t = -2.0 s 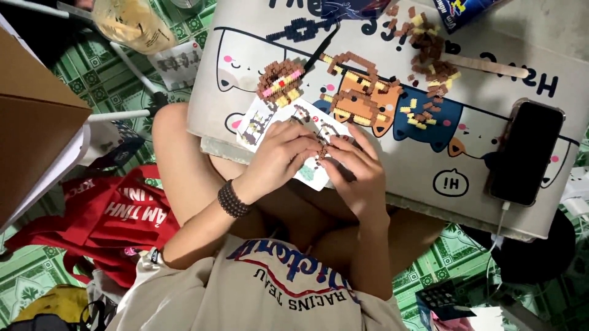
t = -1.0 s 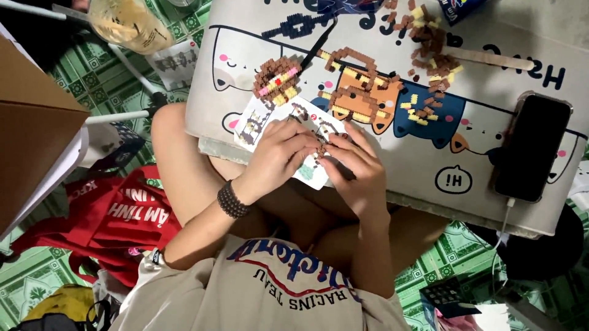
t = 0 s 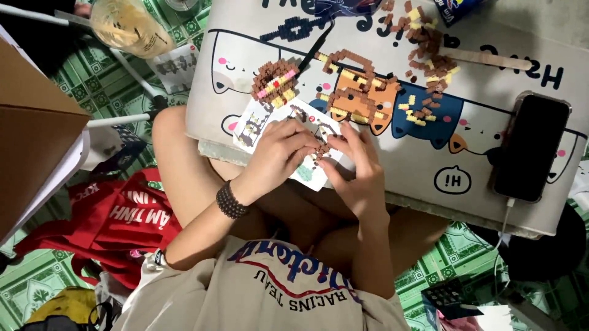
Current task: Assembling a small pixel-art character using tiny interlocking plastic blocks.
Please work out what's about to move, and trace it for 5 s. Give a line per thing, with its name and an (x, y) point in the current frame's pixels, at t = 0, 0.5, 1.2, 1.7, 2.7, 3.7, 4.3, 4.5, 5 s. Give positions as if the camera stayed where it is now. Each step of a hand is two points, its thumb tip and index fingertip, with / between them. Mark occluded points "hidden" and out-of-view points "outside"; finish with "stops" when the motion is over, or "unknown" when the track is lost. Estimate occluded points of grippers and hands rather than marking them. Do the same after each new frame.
curved brown block assembly: (320, 151) (320, 150) (320, 150) (319, 151) (309, 150) (314, 150) (313, 144) (307, 141) (313, 144)
left hand: (319, 148)/(318, 146) (316, 147)/(315, 147) (317, 148)/(318, 146) (316, 156)/(312, 157) (308, 167)/(308, 149) (304, 169)/(301, 142) (308, 152)/(317, 136) (296, 145)/(309, 121) (303, 156)/(316, 135)
right hand: (319, 161)/(342, 124) (319, 163)/(340, 123) (319, 161)/(342, 125) (321, 160)/(337, 129) (380, 154)/(379, 145) (340, 176)/(344, 153) (424, 66)/(428, 65) (418, 61)/(418, 63) (394, 230)/(375, 223)

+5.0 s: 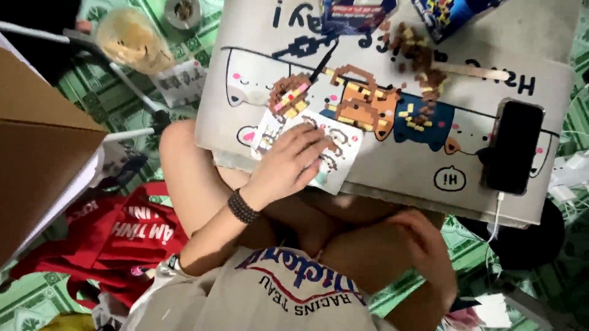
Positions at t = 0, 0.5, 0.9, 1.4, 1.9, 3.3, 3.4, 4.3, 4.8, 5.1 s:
curved brown block assembly: (329, 149) (325, 155) (325, 155) (322, 151) (317, 148) (318, 145) (316, 146) (312, 146) (327, 153) (330, 154)
left hand: (320, 161)/(331, 141) (320, 161)/(329, 145) (319, 159)/(327, 143) (303, 149)/(325, 137) (284, 134)/(303, 125) (289, 142)/(305, 128) (286, 142)/(300, 128) (277, 131)/(286, 140) (325, 152)/(334, 136) (327, 151)/(330, 148)
right hand: (403, 226)/(385, 221) (436, 207)/(438, 195) (440, 217)/(438, 206) (440, 222)/(449, 220) (439, 215)/(439, 218) (329, 164)/(335, 155) (326, 166)/(334, 155) (332, 164)/(338, 151) stops

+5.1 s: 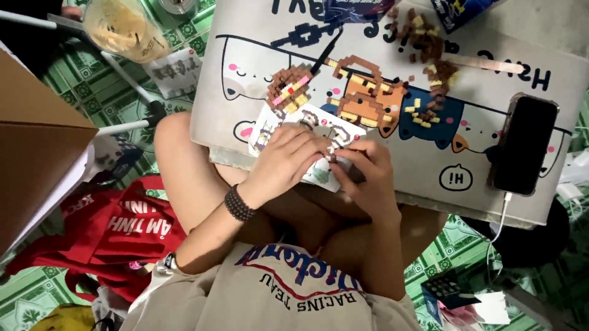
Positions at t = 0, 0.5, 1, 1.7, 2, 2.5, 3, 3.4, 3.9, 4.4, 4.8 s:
curved brown block assembly: (328, 154) (331, 154) (332, 155) (327, 156) (327, 154) (328, 156) (330, 154) (321, 151) stops
left hand: (324, 152)/(328, 148) (326, 155)/(331, 153) (328, 156)/(331, 157) (319, 165)/(329, 140) (308, 160)/(322, 146) (320, 161)/(328, 150) (316, 160)/(330, 147) (286, 150)/(309, 133) (287, 153)/(310, 142) (289, 158)/(315, 139) (282, 154)/(306, 131)
right hand: (330, 163)/(336, 152) (330, 162)/(335, 155) (332, 165)/(337, 157) (333, 164)/(335, 156) (334, 162)/(334, 153) (440, 106)/(440, 108) (436, 80)/(437, 81) (447, 79)/(447, 76) (337, 167)/(341, 163) (339, 165)/(336, 161) (332, 163)/(334, 158)

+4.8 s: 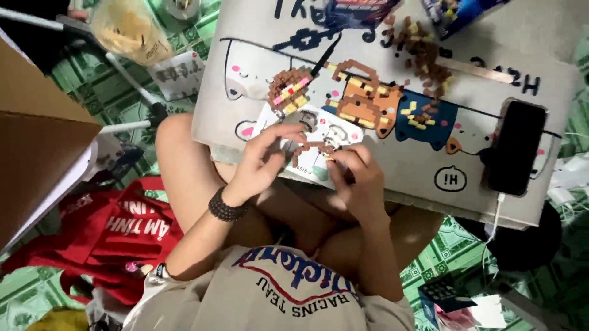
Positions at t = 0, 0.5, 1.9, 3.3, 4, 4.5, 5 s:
curved brown block assembly: (315, 147) (328, 152) (320, 151) (323, 146) (315, 146) (333, 154) (335, 151)
tiny brown block: hidden hidden (433, 70) (338, 149) stops
left hand: (280, 152)/(304, 130) (317, 163)/(328, 151) (281, 153)/(297, 120) (313, 162)/(323, 131) (307, 168)/(317, 120) (332, 153)/(332, 148) (335, 153)/(334, 149)
right hand: (329, 161)/(331, 157) (402, 127)/(392, 125) (433, 77)/(433, 75) (341, 148)/(344, 150) (340, 157)/(337, 149) stops

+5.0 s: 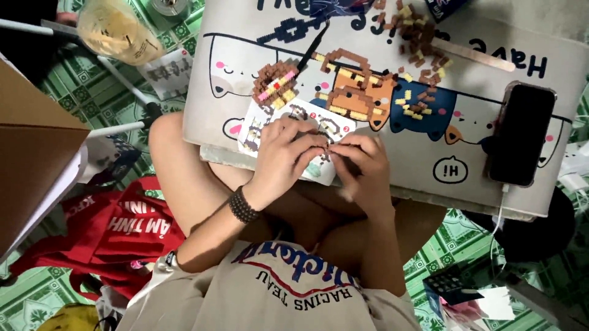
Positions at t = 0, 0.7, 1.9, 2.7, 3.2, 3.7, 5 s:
right hand: (332, 152)/(330, 145) (335, 152)/(333, 150) (335, 152)/(334, 147) (331, 153)/(328, 143) (332, 152)/(330, 143) (332, 154)/(330, 145) (347, 167)/(330, 140)

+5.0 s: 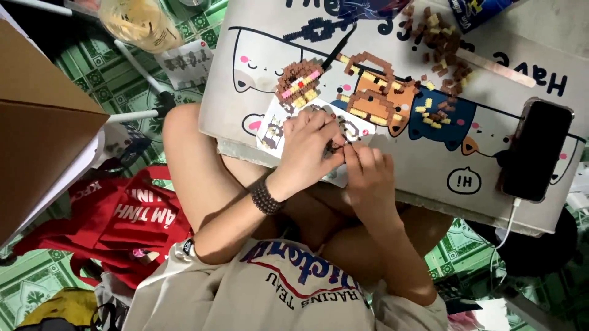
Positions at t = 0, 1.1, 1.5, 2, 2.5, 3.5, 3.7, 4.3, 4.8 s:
curved brown block assembly: (335, 147) (332, 152) (337, 154) (342, 151) (338, 151) (340, 154) (328, 156) (323, 160) (323, 163)
left hand: (341, 153)/(338, 147) (296, 142)/(320, 150) (338, 163)/(347, 154) (334, 158)/(350, 138) (326, 153)/(345, 147) (340, 147)/(352, 150) (339, 150)/(337, 152) (338, 153)/(340, 152) (338, 152)/(343, 153)
right hand: (362, 172)/(347, 144) (355, 162)/(348, 153) (429, 122)/(428, 119) (452, 81)/(449, 77) (384, 153)/(380, 147) (352, 160)/(354, 154) (350, 160)/(353, 155) (345, 158)/(348, 155) (346, 157)/(348, 158)

